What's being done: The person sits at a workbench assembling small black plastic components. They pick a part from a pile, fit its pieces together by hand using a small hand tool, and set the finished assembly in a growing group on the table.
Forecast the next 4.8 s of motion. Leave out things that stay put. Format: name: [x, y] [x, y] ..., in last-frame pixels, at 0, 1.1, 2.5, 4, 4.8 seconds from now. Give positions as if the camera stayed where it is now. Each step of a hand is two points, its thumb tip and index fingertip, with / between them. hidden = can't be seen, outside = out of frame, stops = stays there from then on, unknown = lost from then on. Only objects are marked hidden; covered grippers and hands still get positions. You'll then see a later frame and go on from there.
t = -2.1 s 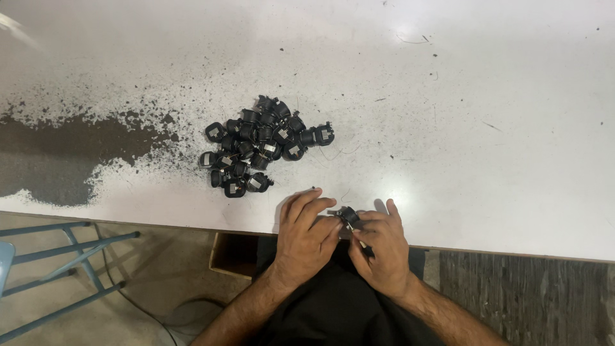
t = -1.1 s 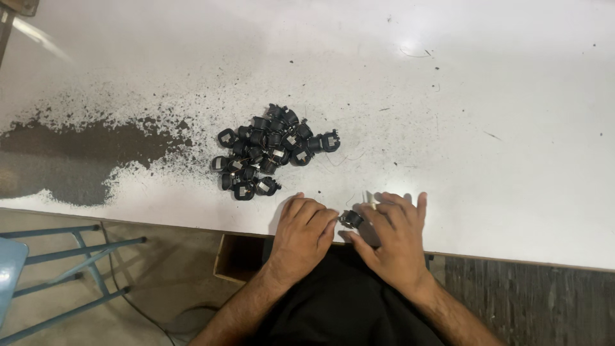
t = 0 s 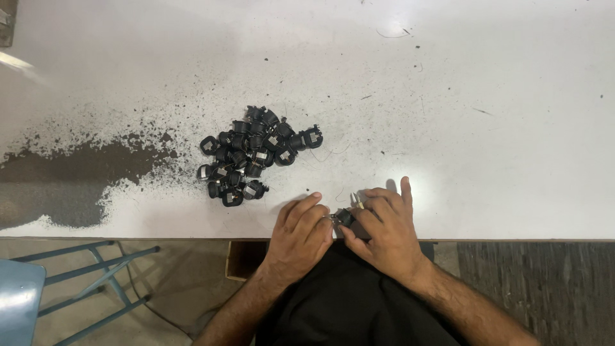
small metal snips: [357, 203] [355, 199] [361, 242] [354, 190] [359, 193]
black plastic coil component: [343, 217] [345, 216] [349, 214] [331, 200] [346, 209]
left hand: [332, 225]/[328, 221] [331, 218]/[327, 216] [339, 220]/[339, 219] [340, 212]/[325, 195] [330, 226]/[340, 209]
right hand: [345, 232]/[353, 213] [348, 232]/[354, 215] [354, 239]/[354, 231] [344, 223]/[350, 203] [344, 223]/[354, 201]

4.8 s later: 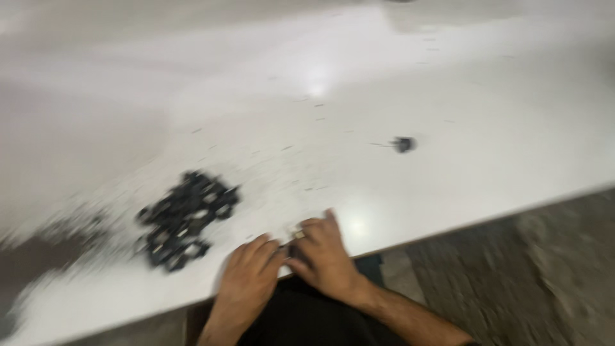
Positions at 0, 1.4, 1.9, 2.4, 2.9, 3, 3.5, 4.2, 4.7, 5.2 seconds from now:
small metal snips: [296, 234] [307, 266] [305, 261] [305, 265] [305, 266] [305, 265] [301, 266] [295, 265] [289, 259] [305, 224]
black plastic coil component: [287, 251] [286, 249] [285, 245] [286, 247] [282, 245] [283, 246] [282, 248] [278, 246] [281, 247] [297, 242]
left hand: [276, 271]/[282, 252] [293, 268]/[279, 261] [284, 261]/[280, 251] [282, 263]/[278, 253] [278, 263]/[275, 258] [279, 264]/[275, 258] [282, 263]/[279, 259] [276, 261]/[275, 255] [269, 264]/[265, 256] [292, 246]/[284, 232]
right hand: [289, 265]/[293, 242] [305, 271]/[304, 261] [298, 266]/[297, 255] [297, 268]/[295, 255] [297, 268]/[293, 258] [297, 268]/[293, 258] [293, 268]/[291, 257] [292, 270]/[291, 265] [300, 271]/[295, 265] [301, 264]/[303, 235]

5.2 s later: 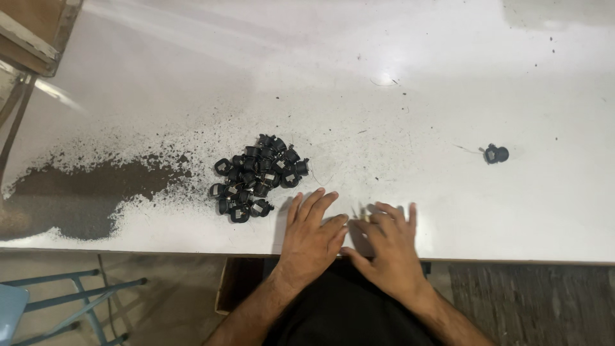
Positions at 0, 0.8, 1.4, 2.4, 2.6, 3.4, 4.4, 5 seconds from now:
small metal snips: [363, 213] [343, 214] [344, 212] [342, 216] [343, 216] [346, 216] [379, 212] [386, 205]
black plastic coil component: [353, 229] [334, 230] [334, 228] [333, 231] [335, 232] [336, 232] [378, 198] [446, 143]
black plastic coil component: [301, 168] [301, 168] [301, 168] [301, 168] [301, 168] [301, 168] [301, 168] [341, 218]
left hand: [347, 231]/[342, 216] [313, 231]/[316, 226] [316, 238]/[318, 228] [324, 239]/[320, 225] [322, 237]/[321, 228] [321, 236]/[320, 232] [327, 209]/[314, 198] [338, 225]/[335, 210]
right hand: [351, 251]/[360, 224] [330, 245]/[341, 224] [332, 242]/[341, 221] [332, 248]/[340, 226] [331, 246]/[340, 227] [335, 247]/[342, 227] [382, 219]/[383, 208] [392, 224]/[381, 214]

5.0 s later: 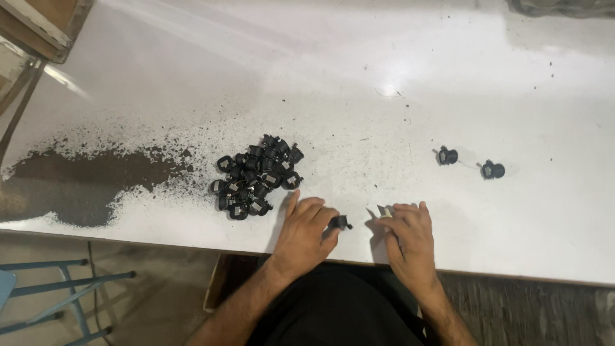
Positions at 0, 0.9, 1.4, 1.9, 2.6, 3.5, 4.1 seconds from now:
small metal snips: [383, 213] [352, 217] [356, 219] [356, 252] [355, 259] [351, 257] [356, 222]
left hand: [336, 229]/[333, 215] [333, 242]/[341, 227] [317, 260]/[318, 254] [339, 250]/[331, 236] [337, 246]/[337, 243] [330, 242]/[334, 237] [330, 242]/[327, 235]
right hand: [388, 232]/[378, 221] [343, 247]/[349, 226] [345, 245]/[352, 229] [352, 256]/[356, 243] [346, 257]/[347, 246] [348, 254]/[345, 248] [344, 249]/[349, 229]

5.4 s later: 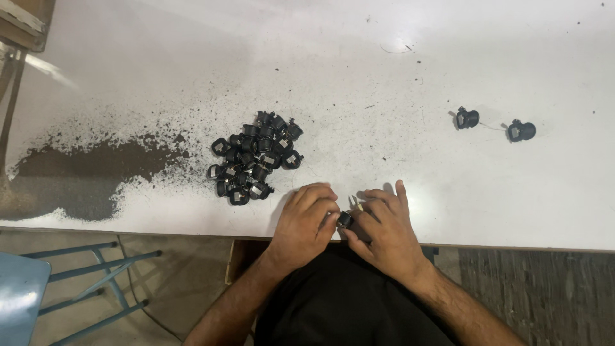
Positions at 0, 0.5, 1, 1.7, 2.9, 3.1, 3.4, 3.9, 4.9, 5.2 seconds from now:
small metal snips: [357, 205] [356, 204] [356, 205] [354, 207] [371, 241] [372, 241] [381, 237] [386, 196] [363, 202] [372, 201]
black plastic coil component: [345, 219] [346, 219] [343, 219] [345, 223] [359, 218] [360, 219] [368, 212] [423, 142] stops
black plastic coil component: [291, 160] [291, 160] [291, 160] [291, 160] [291, 160] [291, 160] [291, 160] [319, 174] [347, 213] [346, 211]
left hand: [334, 216]/[333, 213] [336, 223]/[335, 215] [332, 223]/[329, 218] [334, 229]/[337, 221] [349, 226]/[343, 222] [349, 227]/[344, 224] [348, 217]/[344, 214] [316, 182]/[318, 168] [332, 226]/[333, 217] [321, 245]/[313, 229]
right hand: [348, 235]/[355, 219] [346, 235]/[353, 219] [346, 235]/[353, 219] [347, 239]/[353, 221] [363, 240]/[366, 232] [364, 241]/[365, 233] [374, 228]/[374, 220] [388, 213]/[381, 202] [346, 230]/[356, 210] [362, 228]/[365, 210]

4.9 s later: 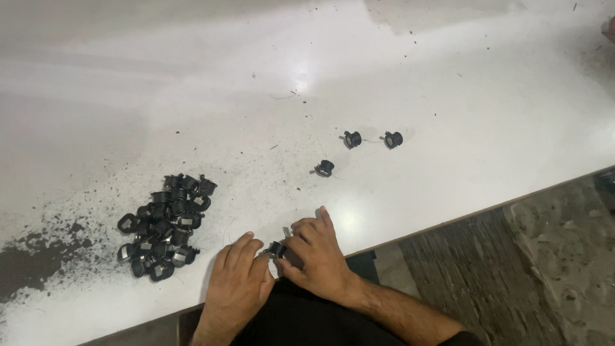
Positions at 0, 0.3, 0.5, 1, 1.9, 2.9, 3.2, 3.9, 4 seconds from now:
small metal snips: [289, 235] [296, 231] [302, 260] [301, 264] [298, 268] [290, 231] [287, 235] [299, 267] [299, 267]
left hand: [266, 267]/[263, 258] [258, 291]/[246, 277] [277, 272]/[266, 260] [276, 261]/[272, 256] [273, 260]/[272, 254] [272, 262]/[268, 255] [265, 261]/[262, 256] [276, 263]/[269, 263] [276, 263]/[269, 262]
right hand: [281, 266]/[285, 244] [295, 259]/[292, 242] [298, 263]/[297, 248] [293, 265]/[290, 257] [292, 266]/[289, 262] [286, 262]/[286, 242] [287, 266]/[286, 245] [292, 269]/[292, 260] [292, 269]/[293, 261]

